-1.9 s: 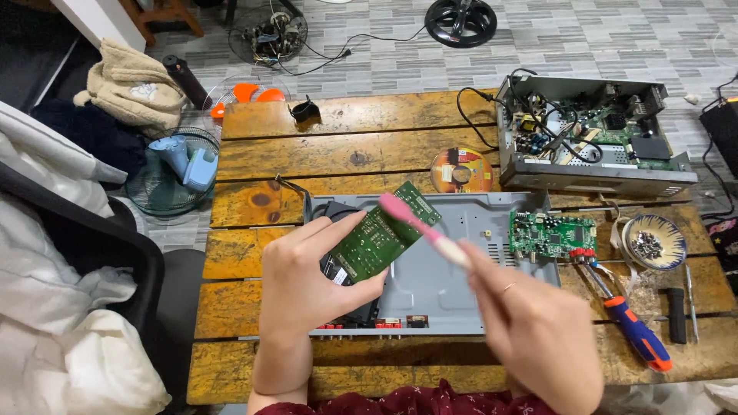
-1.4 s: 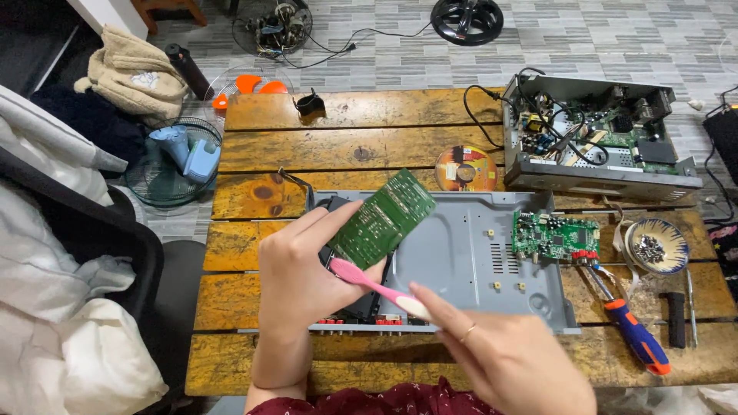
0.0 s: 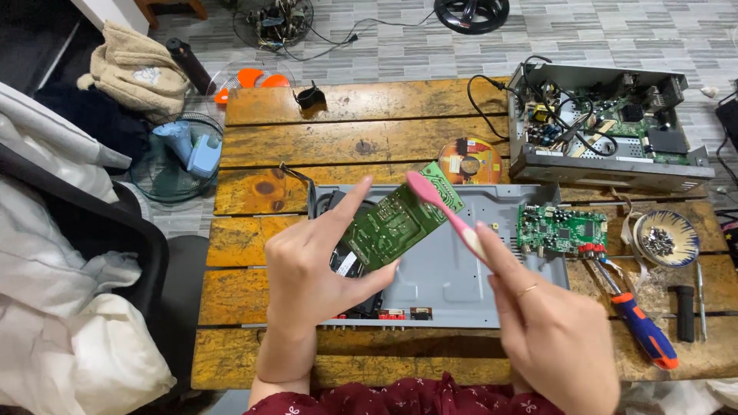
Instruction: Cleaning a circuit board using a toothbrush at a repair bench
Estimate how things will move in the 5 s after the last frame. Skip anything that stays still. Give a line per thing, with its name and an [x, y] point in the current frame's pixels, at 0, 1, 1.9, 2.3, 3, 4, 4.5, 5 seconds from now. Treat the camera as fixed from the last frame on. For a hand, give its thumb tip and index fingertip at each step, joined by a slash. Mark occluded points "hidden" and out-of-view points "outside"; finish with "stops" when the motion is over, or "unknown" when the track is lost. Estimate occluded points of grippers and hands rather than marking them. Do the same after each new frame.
green and brown power supply circuit board: [399, 219] [396, 205] [392, 207] [386, 205] [401, 210] [403, 224] [389, 225] [400, 261]
pink toothbrush: [464, 231] [413, 290] [461, 244] [431, 258] [416, 271] [544, 237] [499, 250] [466, 281]
left hand: [397, 250]/[367, 185] [398, 255]/[335, 179] [385, 243]/[334, 183] [396, 253]/[341, 180] [401, 259]/[351, 182] [353, 267]/[437, 269] [345, 267]/[436, 271] [361, 319]/[430, 268]
right hand: [490, 287]/[479, 235] [467, 326]/[444, 277] [504, 283]/[487, 234] [472, 318]/[444, 264] [465, 307]/[446, 258] [561, 289]/[557, 233] [503, 305]/[511, 243] [450, 310]/[464, 316]

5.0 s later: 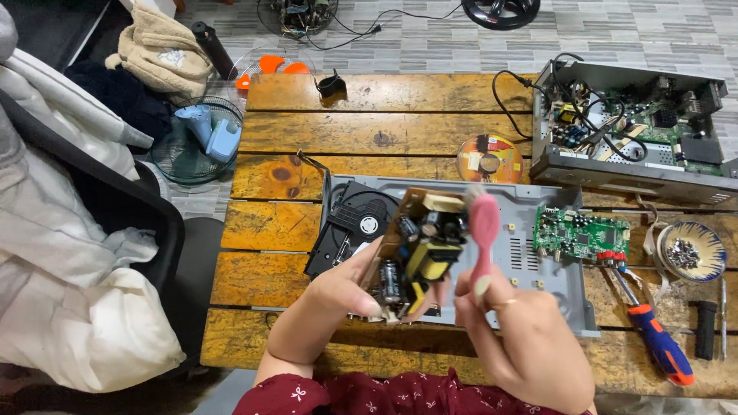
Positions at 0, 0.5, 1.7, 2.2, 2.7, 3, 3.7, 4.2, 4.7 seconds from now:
green and brown power supply circuit board: [417, 251] [394, 236] [391, 242] [391, 231] [388, 229] [392, 231] [407, 249] [402, 252] [401, 253]
pink toothbrush: [482, 277] [471, 280] [493, 265] [498, 255] [492, 250] [482, 248] [487, 198] [508, 237] [508, 244]
left hand: [375, 305]/[446, 260] [373, 281]/[438, 245] [364, 279]/[415, 269] [370, 259]/[413, 270] [369, 260]/[430, 247] [377, 264]/[426, 252] [387, 297]/[425, 281] [374, 294]/[422, 286] [370, 297]/[422, 288]
right hand: [465, 304]/[478, 311] [466, 319]/[479, 321] [511, 287]/[518, 312] [509, 273]/[536, 299] [502, 268]/[532, 294] [491, 268]/[522, 288] [483, 225]/[498, 263] [519, 260]/[521, 290] [519, 265]/[525, 293]

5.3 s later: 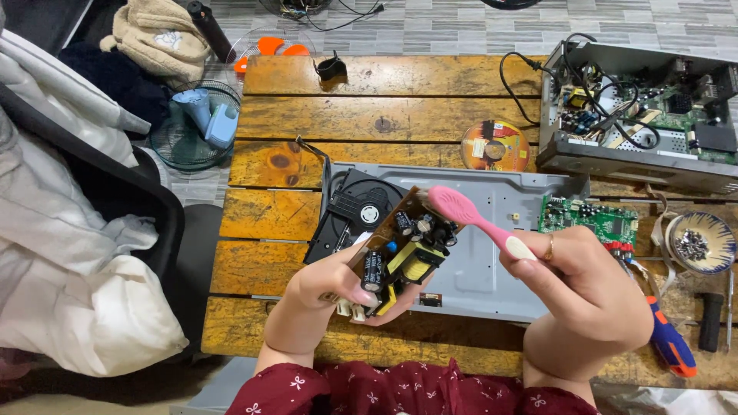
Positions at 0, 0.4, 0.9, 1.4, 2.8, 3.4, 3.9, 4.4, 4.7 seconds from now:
green and brown power supply circuit board: [400, 252] [404, 243] [414, 219] [385, 196] [389, 193] [368, 189] [383, 197] stops
pink toothbrush: [507, 242] [490, 228] [487, 238] [445, 239] [442, 265] [465, 264] [514, 240] [477, 239] [471, 244]
left hand: [372, 298]/[421, 290] [390, 289]/[417, 267] [414, 263]/[416, 259] [390, 236]/[406, 220] [381, 223]/[419, 230] [350, 211]/[404, 190] [367, 219]/[434, 199] [375, 226]/[456, 223] [386, 230]/[455, 226]
right hand: [516, 260]/[526, 285] [495, 243]/[506, 274] [492, 263]/[520, 288] [460, 263]/[484, 288] [462, 278]/[474, 281] [478, 275]/[501, 283] [527, 255]/[548, 270] [488, 255]/[530, 276] [481, 262]/[510, 280]

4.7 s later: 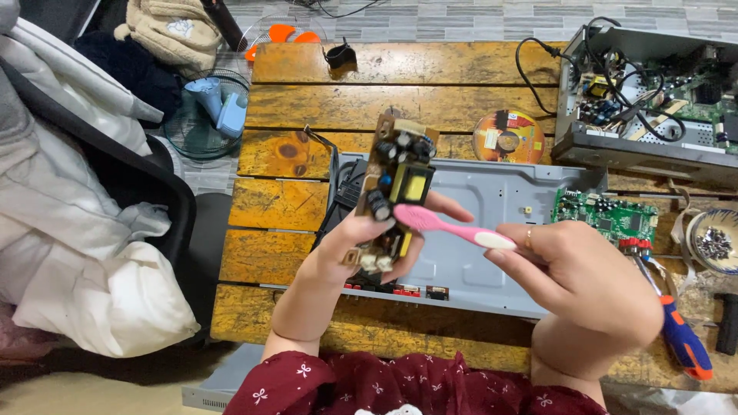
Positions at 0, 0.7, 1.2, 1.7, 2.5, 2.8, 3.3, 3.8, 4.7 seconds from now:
green and brown power supply circuit board: [391, 193] [389, 194] [389, 203] [389, 214] [400, 169] [405, 162] [408, 166] [402, 162] [392, 191]
pink toothbrush: [481, 237] [522, 242] [503, 246] [486, 252] [485, 193] [442, 227] [474, 201] [463, 206] [436, 260]
left hand: [392, 223]/[465, 220] [374, 227]/[438, 225] [370, 231]/[432, 226] [385, 254]/[431, 227] [410, 212]/[381, 172] [391, 198]/[371, 173] [400, 196]/[376, 164] [395, 199]/[369, 168] [397, 231]/[356, 206]
right hand: [491, 257]/[521, 275] [523, 259]/[536, 274] [503, 271]/[526, 290] [491, 275]/[511, 289] [504, 233]/[505, 224] [471, 258]/[470, 238] [487, 238]/[478, 212] [484, 248]/[474, 223] [470, 285]/[456, 254]

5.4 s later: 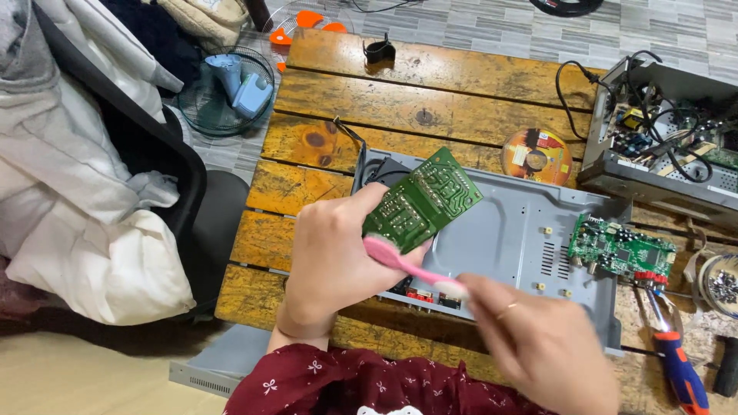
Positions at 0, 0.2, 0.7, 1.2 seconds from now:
green and brown power supply circuit board: [419, 204] [419, 206] [419, 197] [447, 220]
pink toothbrush: [441, 282] [511, 224] [437, 255] [519, 210]
left hand: [427, 245]/[380, 223] [429, 242]/[386, 218] [428, 241]/[393, 220] [407, 224]/[421, 211]
right hand: [479, 309]/[467, 278] [522, 264]/[517, 242] [462, 284]/[454, 259] [496, 247]/[490, 206]

